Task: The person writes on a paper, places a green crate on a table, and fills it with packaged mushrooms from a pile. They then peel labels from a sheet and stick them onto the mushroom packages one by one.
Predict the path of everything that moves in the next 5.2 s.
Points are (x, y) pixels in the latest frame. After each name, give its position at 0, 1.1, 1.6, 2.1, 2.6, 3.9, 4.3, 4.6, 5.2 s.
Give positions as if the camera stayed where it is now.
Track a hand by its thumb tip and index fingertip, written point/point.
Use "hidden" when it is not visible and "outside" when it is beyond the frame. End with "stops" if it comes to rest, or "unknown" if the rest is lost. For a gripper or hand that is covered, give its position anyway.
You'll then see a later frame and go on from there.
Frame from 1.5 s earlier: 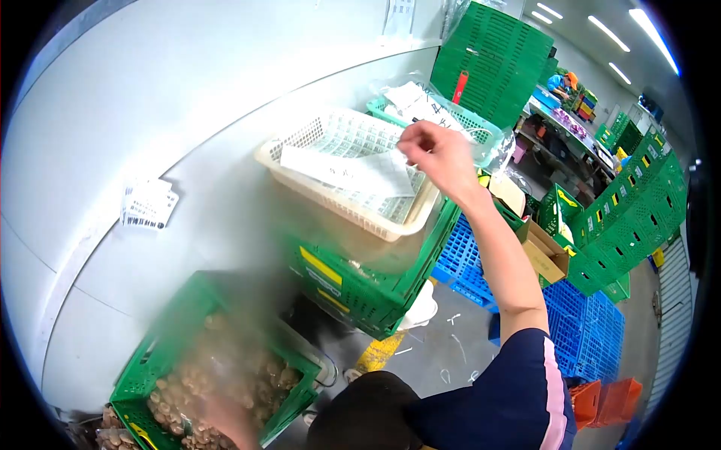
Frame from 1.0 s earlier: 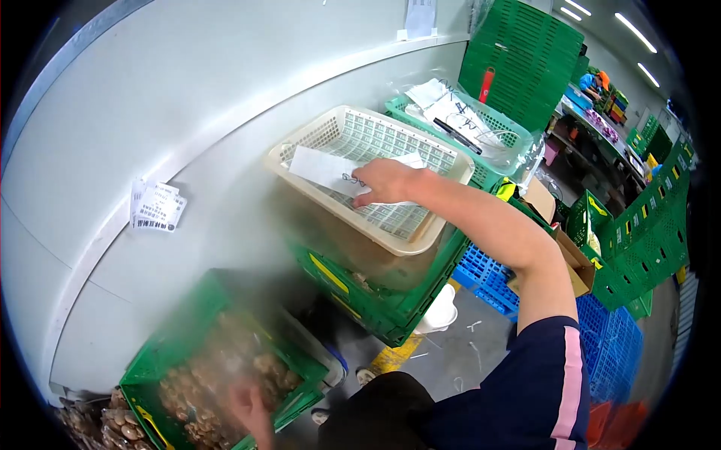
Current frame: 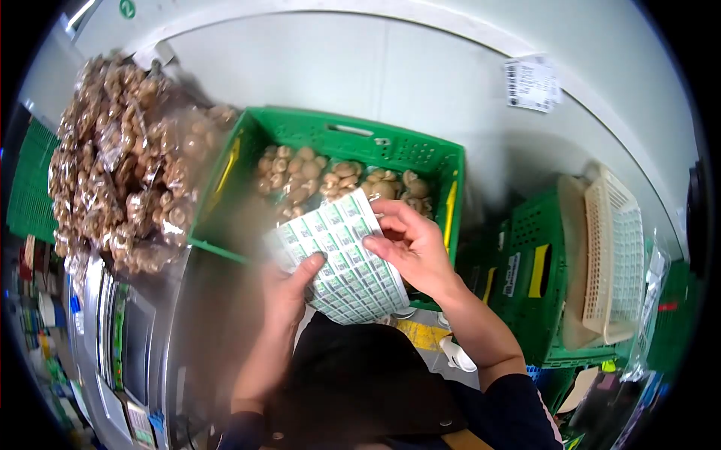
white sheet of green labels: (340, 259) (259, 262) (285, 258) (279, 258) (272, 257) (288, 266) (287, 262) (281, 264) (276, 262)
left hand: (319, 254)/(312, 239) (239, 241)/(240, 251) (256, 245)/(259, 252) (247, 232)/(251, 240) (241, 235)/(245, 243) (275, 269)/(272, 265) (263, 262)/(263, 267) (258, 264)/(264, 265) (247, 270)/(251, 271)
right hand: (368, 246)/(365, 212) (291, 263)/(281, 246) (316, 248)/(309, 237) (420, 170)/(420, 168) (424, 175)/(424, 172) (286, 262)/(279, 255) (294, 258)/(291, 252) (288, 262)/(286, 256) (283, 255)/(286, 253)

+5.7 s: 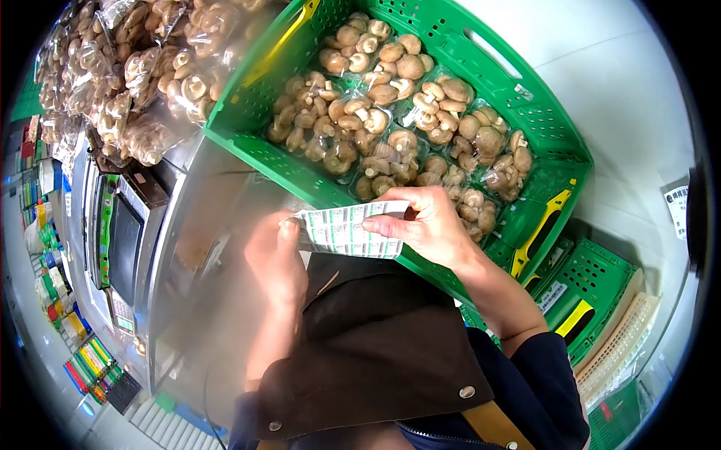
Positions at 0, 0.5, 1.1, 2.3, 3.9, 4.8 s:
white sheet of green labels: (350, 231) (346, 232) (347, 231) (387, 252) (350, 259) (299, 219)
left hand: (288, 220)/(290, 216) (279, 219)/(287, 227) (292, 229)/(290, 226) (337, 232)/(348, 241) (299, 237)/(307, 253) (243, 211)/(257, 214)
right hand: (368, 227)/(370, 219) (372, 226)/(371, 220) (383, 219)/(381, 211) (366, 216)/(386, 213) (388, 121)/(395, 105) (315, 81)/(297, 76)

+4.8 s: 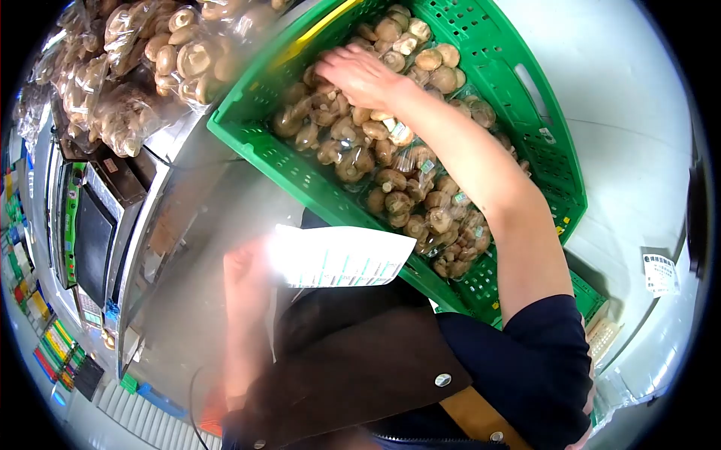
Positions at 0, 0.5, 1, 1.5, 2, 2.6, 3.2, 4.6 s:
white sheet of green labels: (338, 256) (359, 254) (390, 296) (391, 308) (386, 300) (381, 292) (405, 303) (362, 273)
left hand: (267, 241)/(283, 245) (297, 268)/(246, 224) (321, 306)/(311, 298) (346, 311)/(338, 300) (337, 308)/(333, 306) (329, 296)/(327, 296) (375, 277)/(365, 287) (324, 245)/(320, 259)
right hand: (344, 76)/(325, 65) (396, 266)/(397, 216) (428, 309)/(449, 263) (432, 306)/(431, 292) (423, 298)/(426, 285) (412, 288)/(413, 274) (400, 287)/(419, 276) (470, 74)/(464, 54)

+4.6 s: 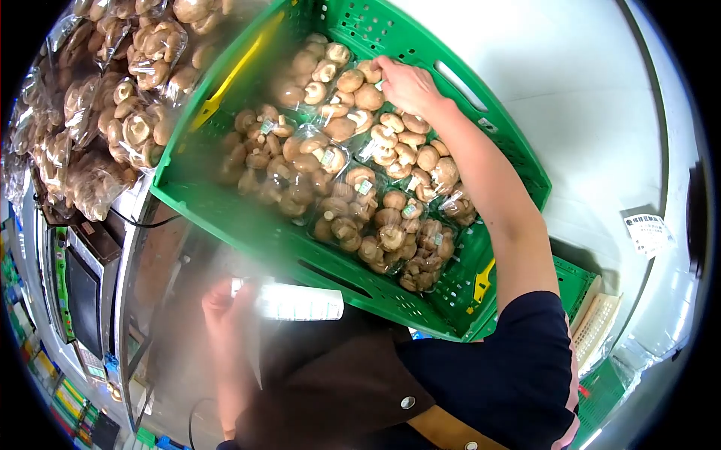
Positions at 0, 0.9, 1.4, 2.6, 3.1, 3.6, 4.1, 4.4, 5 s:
white sheet of green labels: (293, 301) (260, 274) (411, 268) hidden hidden hidden hidden hidden hidden
clear pack of brown mushrooms: hidden hidden hidden hidden outside outside (177, 7) (411, 150) (483, 196)
clear pack of brown mushrooms: hidden hidden hidden hidden outside outside (159, 6) (356, 115) (393, 130)
clear pack of brown mushrooms: hidden hidden hidden hidden hidden hidden outside (331, 9) (354, 62)
left hand: (251, 281)/(254, 294) (209, 253)/(206, 270) (340, 241)/(346, 216) (295, 292)/(293, 271) (69, 59)/(79, 55) unknown
right hand: (388, 84)/(380, 67) (345, 65)/(329, 40) (443, 304)/(452, 284) (510, 288)/(519, 257) outside outside (111, 43)/outside (368, 173)/(410, 142) (492, 197)/(506, 192)

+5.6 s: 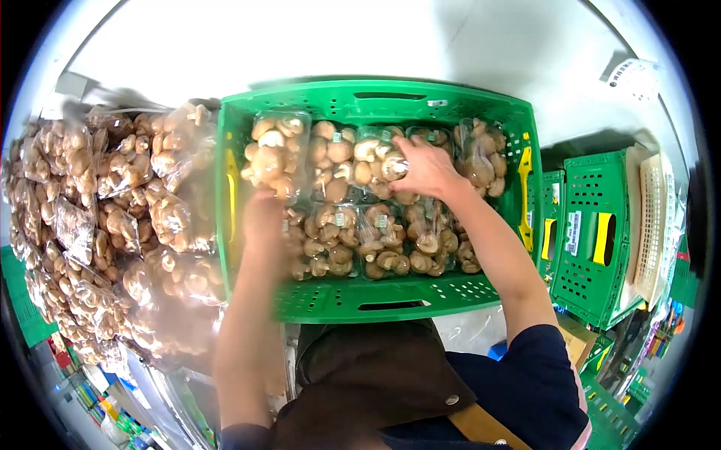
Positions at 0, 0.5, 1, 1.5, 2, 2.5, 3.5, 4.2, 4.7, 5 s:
clear pack of brown mushrooms: (377, 161) (326, 145) (329, 153) stops
clear pack of brown mushrooms: (276, 152) (273, 160) (272, 168) stops
clear pack of brown mushrooms: hidden hidden hidden (61, 175) (407, 138) (435, 152) stops
clear pack of brown mushrooms: hidden hidden (160, 232) (146, 250) (263, 188) (388, 150) (385, 144) stops
clear pack of brown mushrooms: hidden hidden hidden hidden hidden hidden (116, 318) (130, 295) (140, 286) (142, 287)
clear pack of brown mushrooms: hidden hidden hidden hidden hidden hidden (127, 360) (140, 328) (142, 327) (146, 329)
left hand: (274, 195)/(272, 182) (277, 189)/(276, 184) (189, 241)/(156, 224) (160, 243)/(133, 241) (304, 255)/(254, 204) (387, 186)/(402, 156) (178, 299)/(130, 306) (161, 326)/(140, 323) (156, 322)/(135, 322) (175, 343)/(165, 350)
right hand: (392, 185)/(400, 136) (318, 171)/(355, 144) (210, 174)/(204, 140) (66, 179)/(73, 161) (449, 109)/(433, 103) (462, 125)/(463, 118) (266, 214)/(254, 181) (135, 283)/(150, 247) (137, 255)/(164, 244) (162, 288)/(171, 252)

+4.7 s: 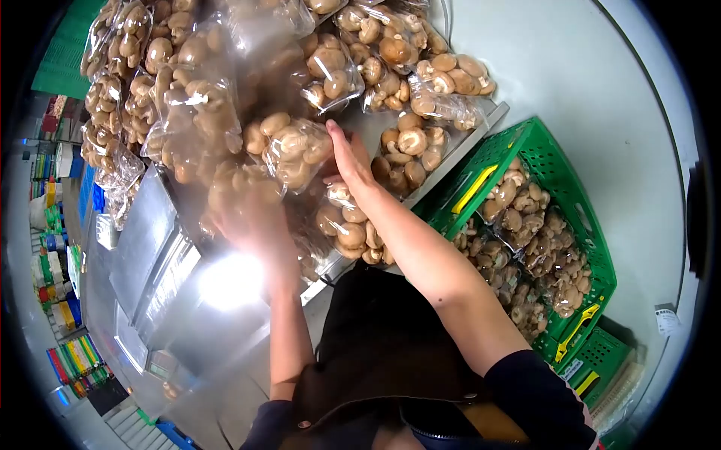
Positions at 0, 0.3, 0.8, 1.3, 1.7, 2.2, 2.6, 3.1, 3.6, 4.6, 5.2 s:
clear pack of brown mushrooms: (353, 225) (359, 225) (338, 192) (313, 186) (406, 180) (546, 348) (555, 346) stops
clear pack of brown mushrooms: (291, 150) (285, 151) (285, 151) (328, 219) (380, 298) (548, 312) (540, 319) stops
clear pack of brown mushrooms: (242, 193) (241, 198) (241, 198) (246, 186) (268, 195) (560, 302) (547, 293) (539, 291) (546, 288) (531, 289) (494, 284)
clear pack of brown mushrooms: (306, 245) (306, 245) (292, 245) (280, 244) (315, 296) (526, 340) (517, 330) (512, 324) (543, 312) (511, 276) (488, 270)
left hand: (274, 205)/(249, 184) (287, 250)/(246, 241) (286, 256)/(254, 240) (270, 246)/(217, 217) (332, 315)/(256, 273) (526, 327)/(556, 295) (522, 315)/(539, 285) (515, 311)/(540, 271) (517, 323)/(549, 293) (507, 304)/(514, 276) (486, 269)/(508, 250)
right hand: (333, 120)/(346, 135) (341, 185)/(372, 157) (333, 160)/(335, 143) (272, 153)/(291, 133) (437, 285)/(447, 226) (570, 335)/(561, 328) (569, 336)/(580, 334) (560, 285)/(544, 272) (563, 294)/(552, 277) (540, 296)/(546, 282) (492, 287)/(520, 270)

